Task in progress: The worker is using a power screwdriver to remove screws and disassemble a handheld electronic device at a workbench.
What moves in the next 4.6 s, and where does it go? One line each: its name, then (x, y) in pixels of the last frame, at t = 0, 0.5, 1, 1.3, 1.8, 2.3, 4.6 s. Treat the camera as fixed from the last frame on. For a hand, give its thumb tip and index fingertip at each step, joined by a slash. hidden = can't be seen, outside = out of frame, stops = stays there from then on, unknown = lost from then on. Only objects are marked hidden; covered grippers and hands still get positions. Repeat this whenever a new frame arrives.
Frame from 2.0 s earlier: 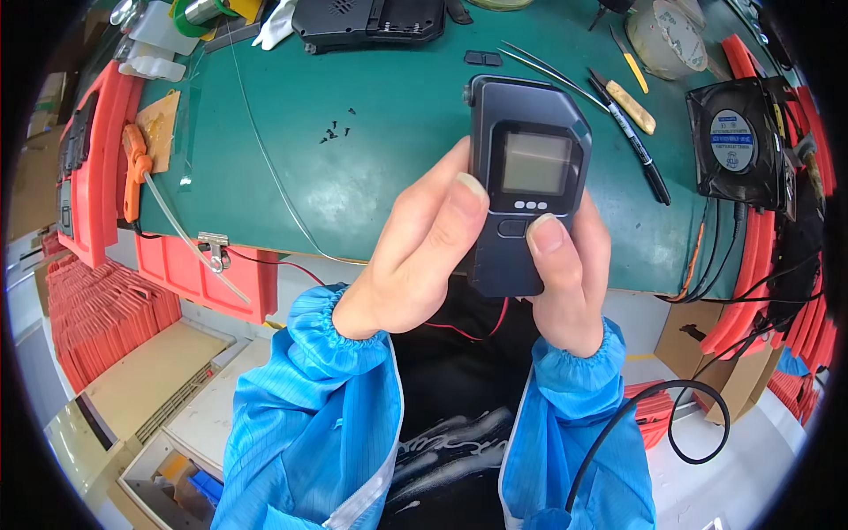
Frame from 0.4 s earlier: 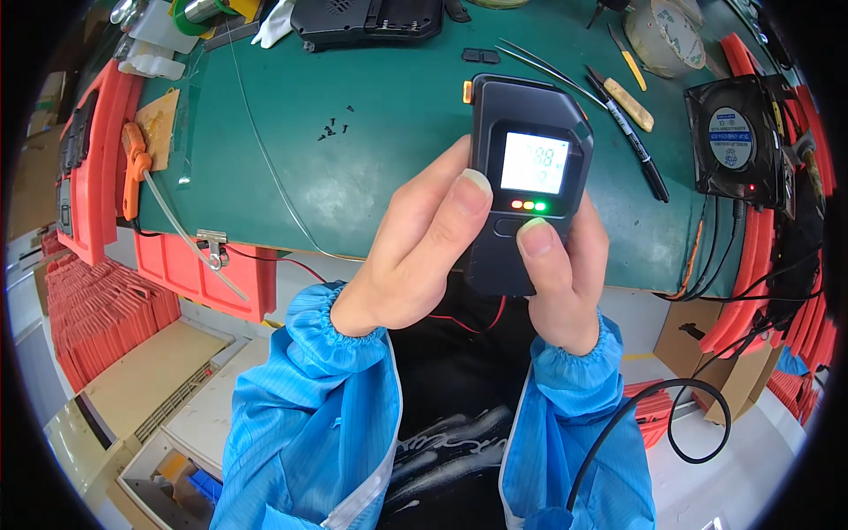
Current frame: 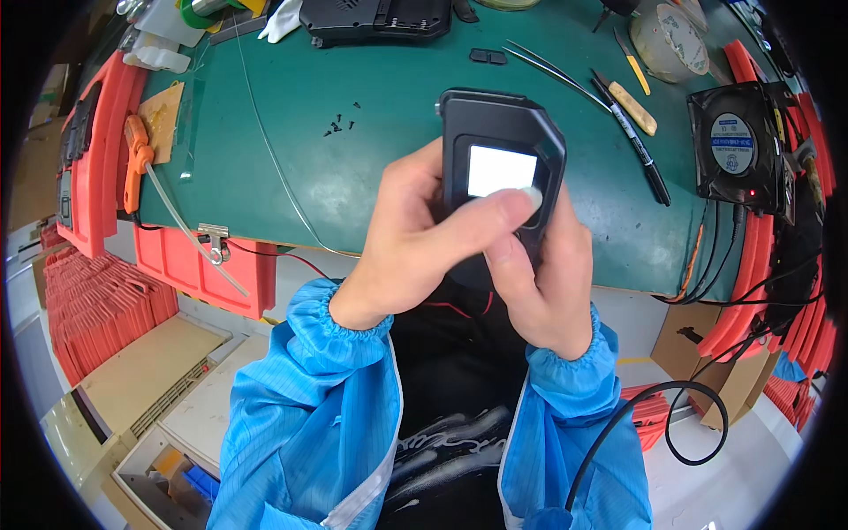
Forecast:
black handheld electronic device: (500, 179) (490, 168) (535, 319) (514, 350) (301, 297) (528, 225) (511, 213)
red and black power lead: (437, 305) (293, 265) (309, 279) (315, 283) (294, 287) (274, 292) hidden
left hand: (494, 162)/(523, 155) (534, 217)/(511, 130) (540, 348)/(537, 266) (521, 374)/(518, 308) (275, 347)/(309, 175) (549, 263)/(534, 160) (356, 241)/(366, 226)
right hand: (491, 234)/(506, 160) (479, 235)/(497, 171) (490, 353)/(486, 292) (475, 343)/(497, 287) (569, 293)/(575, 280) (519, 297)/(532, 274) (550, 249)/(551, 244)

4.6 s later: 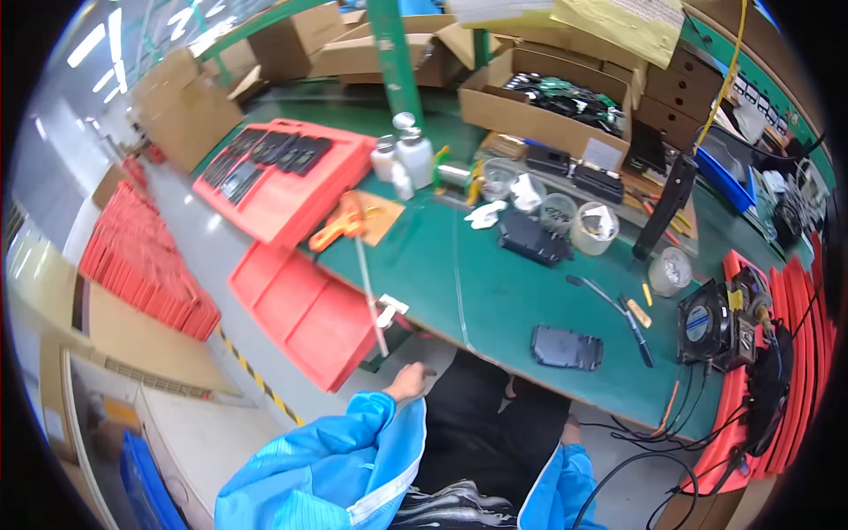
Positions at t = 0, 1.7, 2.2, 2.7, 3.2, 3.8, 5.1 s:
left hand: (424, 383)/(436, 377) (194, 392)/(139, 378) unknown

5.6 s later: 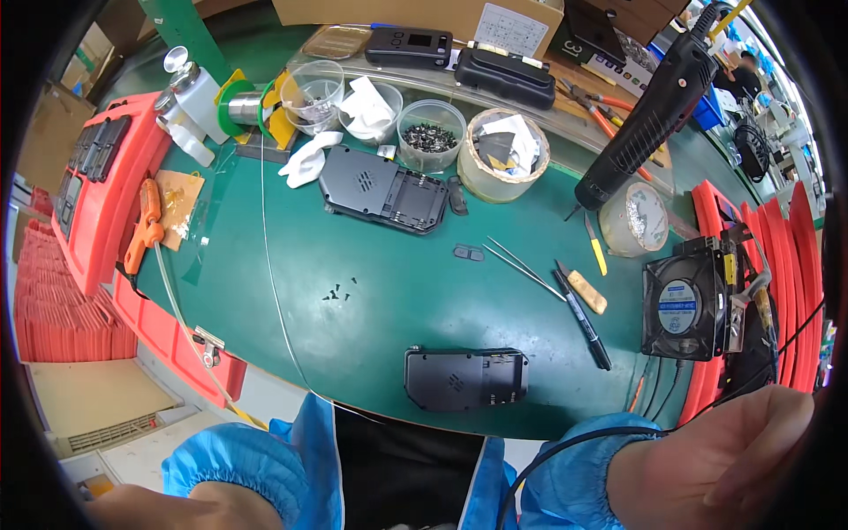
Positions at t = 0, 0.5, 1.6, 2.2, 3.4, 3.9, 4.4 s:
left hand: (248, 506)/(206, 517) (242, 512)/(205, 520) (315, 475)/(275, 473) (305, 493)/(268, 491) (126, 472)/(110, 464) (160, 453)/(133, 434) (317, 450)/(314, 424)

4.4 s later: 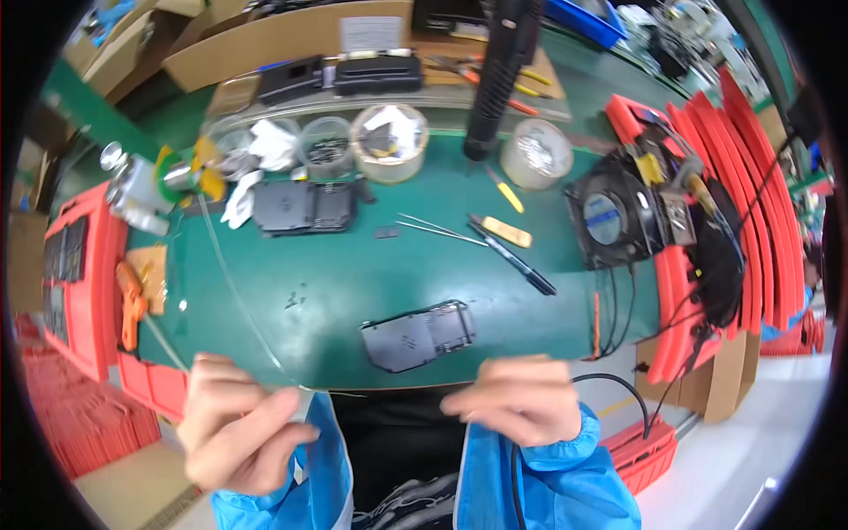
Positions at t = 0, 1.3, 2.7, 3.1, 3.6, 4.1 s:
left hand: (309, 428)/(288, 398) (413, 375)/(397, 315) (414, 376)/(395, 316) (398, 375)/(386, 313) (386, 372)/(387, 310) (383, 367)/(381, 310)
right hand: (467, 408)/(451, 390) outside outside outside (586, 458)/(575, 450) outside

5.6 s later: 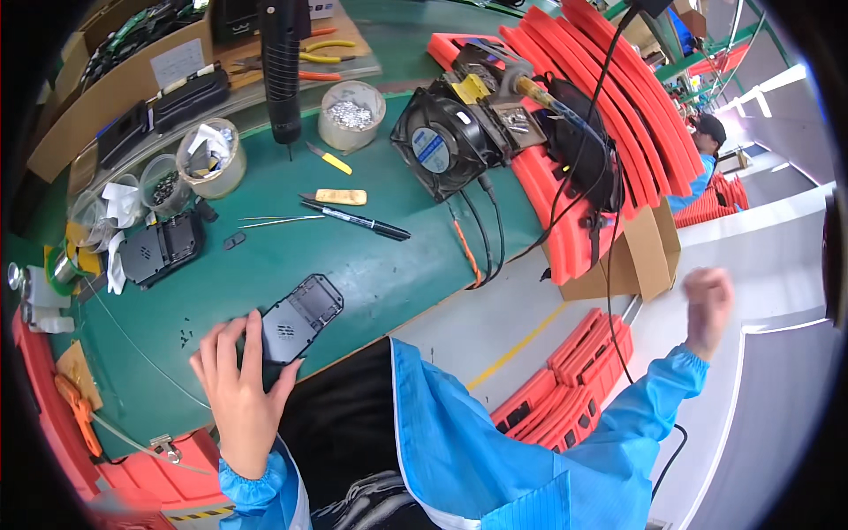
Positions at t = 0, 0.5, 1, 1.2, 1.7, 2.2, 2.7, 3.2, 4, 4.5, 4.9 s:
right hand: (706, 288)/(702, 281) (643, 479)/(623, 499) outside outside outside (703, 506)/(689, 508) (719, 478)/(703, 481) (724, 473)/(703, 479) (341, 294)/(336, 278) (313, 289)/(310, 268) (313, 296)/(320, 286)

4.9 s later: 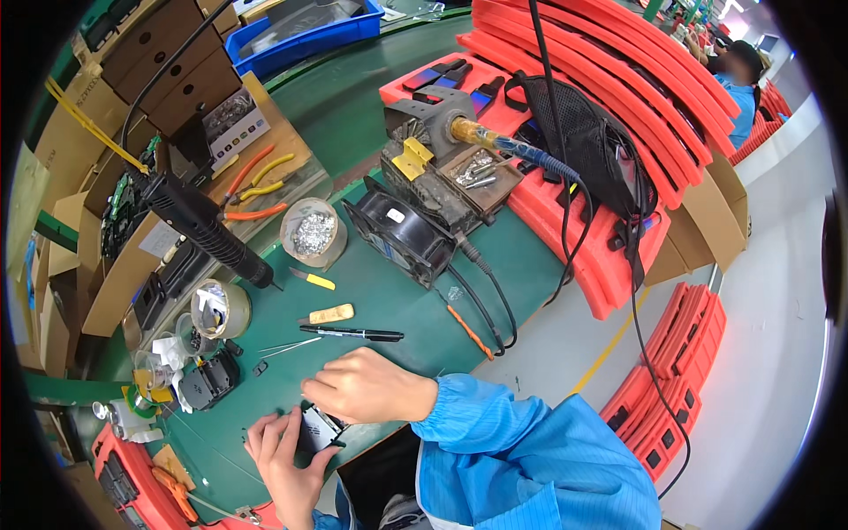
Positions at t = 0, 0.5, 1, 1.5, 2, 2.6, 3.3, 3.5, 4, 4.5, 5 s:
black power screwdriver: (205, 228) (205, 228) (205, 228) (205, 228) (206, 216) (163, 404) (204, 450) (221, 449) (212, 459) (207, 465) (197, 463)
left hand: (339, 454)/(294, 413) (338, 453)/(294, 412) (343, 448)/(301, 410) (342, 449)/(301, 412) (348, 441)/(304, 405) (341, 432)/(301, 403) (306, 433)/(284, 427) (299, 430)/(279, 428) (299, 431)/(284, 432) (300, 430)/(286, 430) (328, 433)/(296, 419)
right hand: (327, 400)/(329, 391) (320, 391)/(323, 382) (321, 383)/(331, 379) (327, 379)/(320, 374) (211, 235)/(226, 167) (163, 355)/(142, 362) (201, 476)/(158, 390) (227, 479)/(186, 393) (222, 479)/(198, 413) (222, 478)/(198, 419) (208, 465)/(193, 402)

